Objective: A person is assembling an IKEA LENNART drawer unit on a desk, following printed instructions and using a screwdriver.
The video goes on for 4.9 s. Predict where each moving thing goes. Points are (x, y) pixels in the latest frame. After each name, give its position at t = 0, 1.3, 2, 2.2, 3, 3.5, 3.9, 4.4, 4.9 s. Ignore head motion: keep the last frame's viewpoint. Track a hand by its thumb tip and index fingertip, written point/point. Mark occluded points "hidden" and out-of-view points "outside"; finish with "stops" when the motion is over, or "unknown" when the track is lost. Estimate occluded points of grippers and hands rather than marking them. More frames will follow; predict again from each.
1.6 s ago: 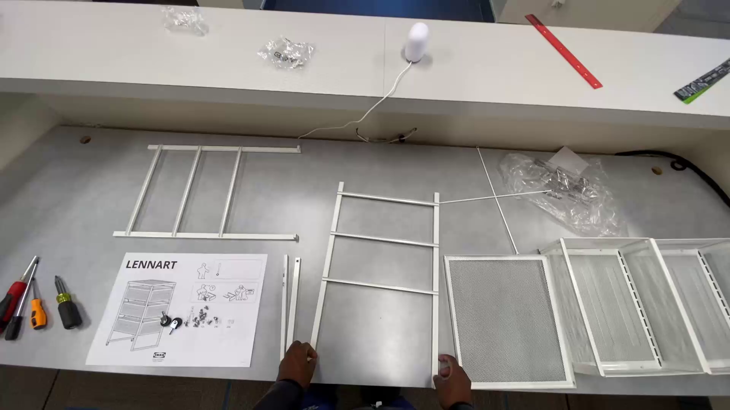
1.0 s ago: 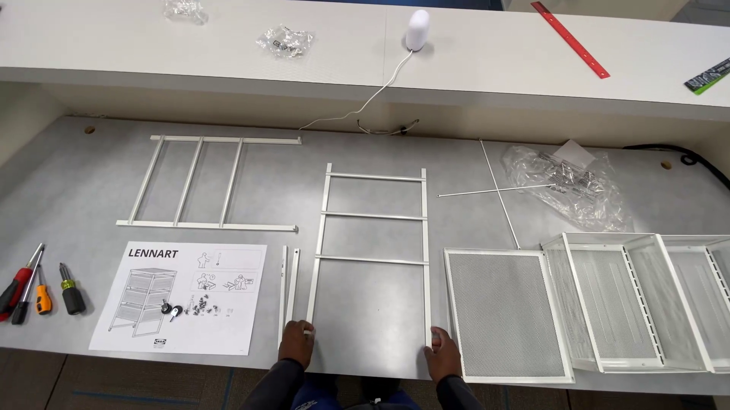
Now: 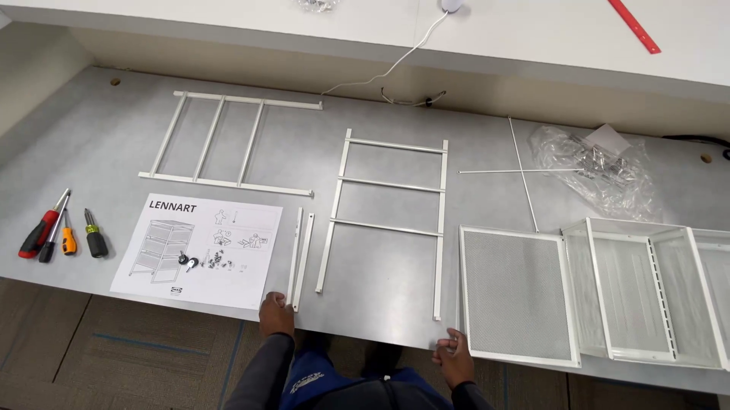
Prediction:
short white metal bar: (294, 255) (340, 274) (327, 281) (332, 275) (301, 281) (302, 286) stops
short white metal bar: (303, 261) (303, 261) (303, 261) (303, 261) (303, 261) (302, 260) (300, 255) (291, 236) (311, 187)
left hand: (290, 305)/(284, 297) (313, 289)/(318, 286) (311, 289)/(319, 285) (313, 292)/(315, 285) (304, 296)/(314, 289) (305, 289)/(308, 284) (297, 281)/(305, 278) (290, 266)/(292, 260) (287, 245)/(284, 240)
right hand: (441, 347)/(447, 331) (337, 275)/(333, 272) (317, 286)/(326, 282) (333, 273)/(340, 271) (310, 284)/(312, 288) (306, 287)/(310, 288) (305, 286)/(308, 291) (307, 287)/(311, 288) (331, 290)/(342, 269)

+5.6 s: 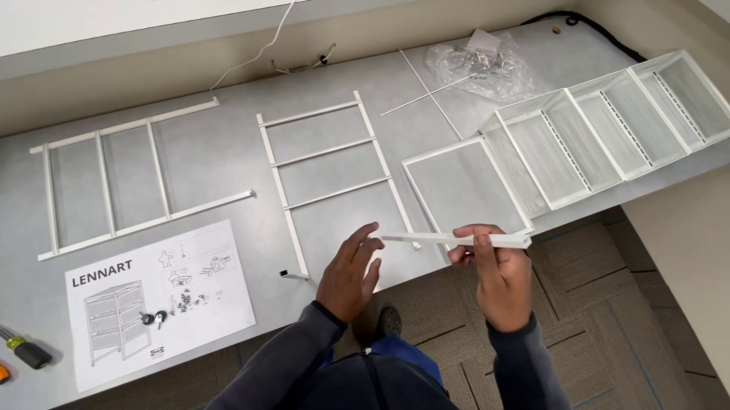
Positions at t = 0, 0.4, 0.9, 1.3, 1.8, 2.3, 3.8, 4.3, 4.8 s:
white ladder-shaped side frame: (137, 174) (137, 174) (137, 174) (137, 174) (137, 174) (137, 174) (147, 178) (155, 187) (110, 170)
left hand: (377, 260)/(383, 249) (354, 300)/(355, 287) (337, 317)/(334, 298) (334, 316)/(330, 301) (326, 323)/(324, 312) (296, 336)/(293, 325) (181, 230)/(177, 219) (191, 232)/(202, 213) (148, 193)/(135, 188)
right hand: (480, 235)/(453, 238) (454, 231)/(446, 239) (446, 231)/(441, 235) (441, 233)/(438, 239) (438, 231)/(436, 236) (434, 268)/(445, 246) unknown

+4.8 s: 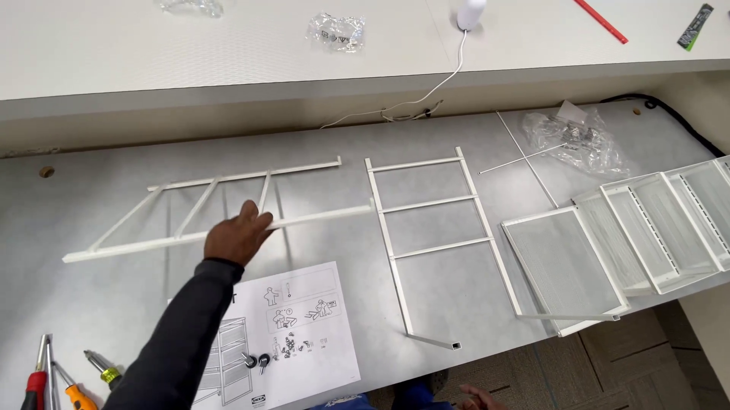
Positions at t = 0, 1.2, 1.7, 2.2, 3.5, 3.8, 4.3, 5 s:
white ladder-shaped side frame: (234, 203) (477, 149) (682, 183) (574, 158) (502, 192) (495, 192) (482, 196) (475, 195)
left hand: (270, 231)/(261, 226) outside (535, 312)/(472, 254) (448, 299)/(453, 313) (433, 289)/(438, 300) (429, 289)/(435, 300) (430, 293)/(435, 305) (438, 291)/(439, 303)
right hand: (466, 394)/(463, 381) outside/(726, 314) outside (680, 280)/(665, 255) (593, 253)/(578, 240) (586, 250)/(572, 237) (576, 249)/(563, 238) (571, 241)/(557, 235)

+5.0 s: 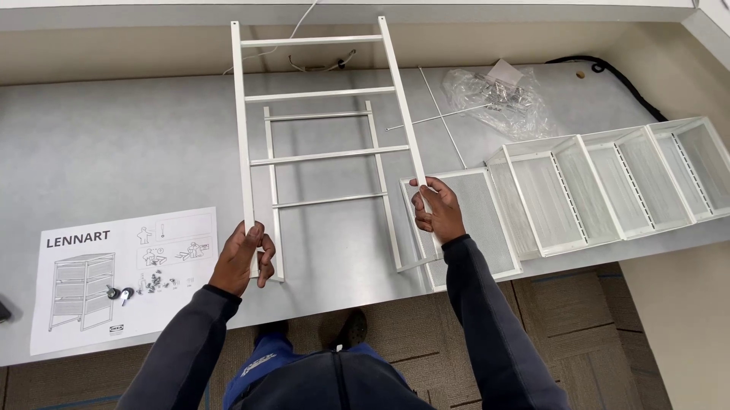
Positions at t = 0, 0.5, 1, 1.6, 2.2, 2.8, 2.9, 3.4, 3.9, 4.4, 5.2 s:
white ladder-shaped side frame: (327, 136) (330, 138) (333, 143) (329, 144) (333, 143) (342, 147) (345, 148) (328, 148) stops
green and black screwdriver: (3, 311) (3, 311) (3, 311) (3, 311) (3, 311) (3, 311) (3, 311) (3, 311) (3, 311) outside (157, 274)
left hand: (256, 224)/(261, 237) (258, 225)/(263, 235) (259, 226)/(265, 236) (253, 234)/(261, 243) (231, 275)/(247, 268) (207, 321)/(205, 320) (198, 321)/(194, 321) (156, 315)/(151, 314) (111, 303)/(99, 295) (14, 307)/outside (147, 306)/(161, 291)
right hand: (420, 186)/(411, 181) (420, 188)/(412, 188) (420, 194)/(415, 195) (412, 190)/(409, 193) (419, 208)/(420, 197) (427, 244)/(435, 225) (422, 252)/(431, 233) (366, 278)/(372, 262) (282, 294)/(283, 290) (286, 301)/(286, 294) (158, 315)/(173, 294)

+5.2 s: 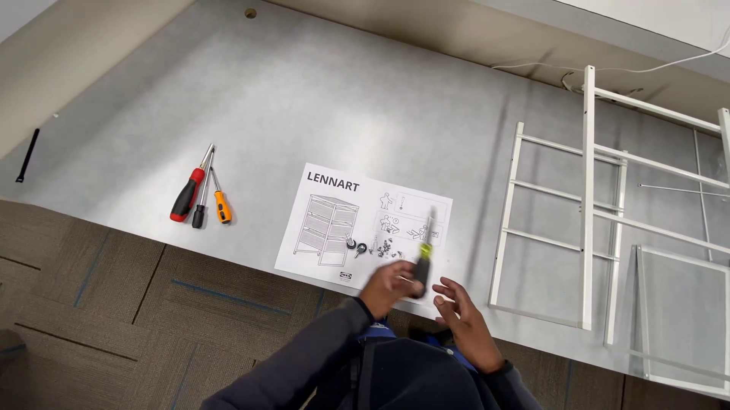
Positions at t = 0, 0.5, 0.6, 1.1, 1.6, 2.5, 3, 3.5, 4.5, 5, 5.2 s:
green and black screwdriver: (424, 255) (462, 300) (473, 305) (498, 342) (508, 368) (528, 383) (544, 407) (578, 407) (567, 391) (565, 384) (561, 376)
small metal screw: hidden hidden hidden hidden hidden (489, 310) (512, 327) (537, 328) (533, 305) stops
left hand: (417, 284)/(416, 270) (372, 256)/(376, 248) (362, 253)/(371, 246) (367, 247)/(375, 242) (391, 250)/(394, 251) (503, 314)/(506, 310) (530, 332)/(532, 330) (574, 340)/(551, 312) (558, 320)/(546, 303) (577, 275)/(567, 262) (580, 280)/(576, 263)
right hand: (439, 302)/(438, 282) (454, 322)/(443, 320) (463, 327)/(452, 325) (490, 362)/(478, 361) (501, 389)/(487, 373) (511, 408)/(511, 388) outside/(508, 401) outside/(533, 401) (546, 399)/(526, 384) (534, 391)/(525, 382) (522, 384)/(532, 379)

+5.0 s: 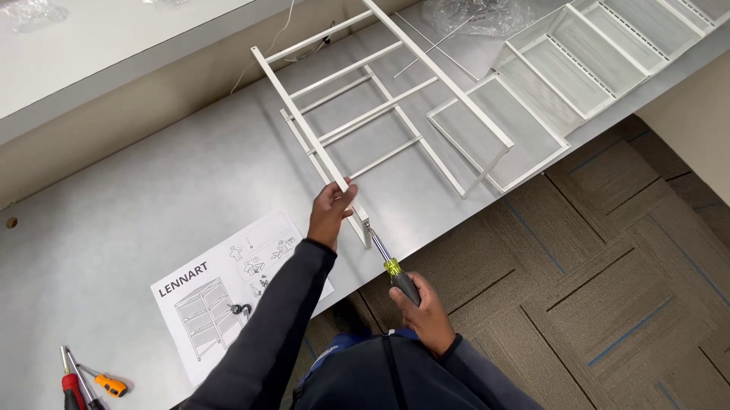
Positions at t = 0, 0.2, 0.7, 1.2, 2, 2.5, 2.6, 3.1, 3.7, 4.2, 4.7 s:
right hand: (395, 290)/(394, 288) (386, 293)/(400, 280) (398, 286)/(393, 285) (401, 281)/(387, 292) (401, 274)/(381, 291) (393, 297)/(386, 282) (389, 307)/(389, 293) (384, 287)/(384, 288) stops

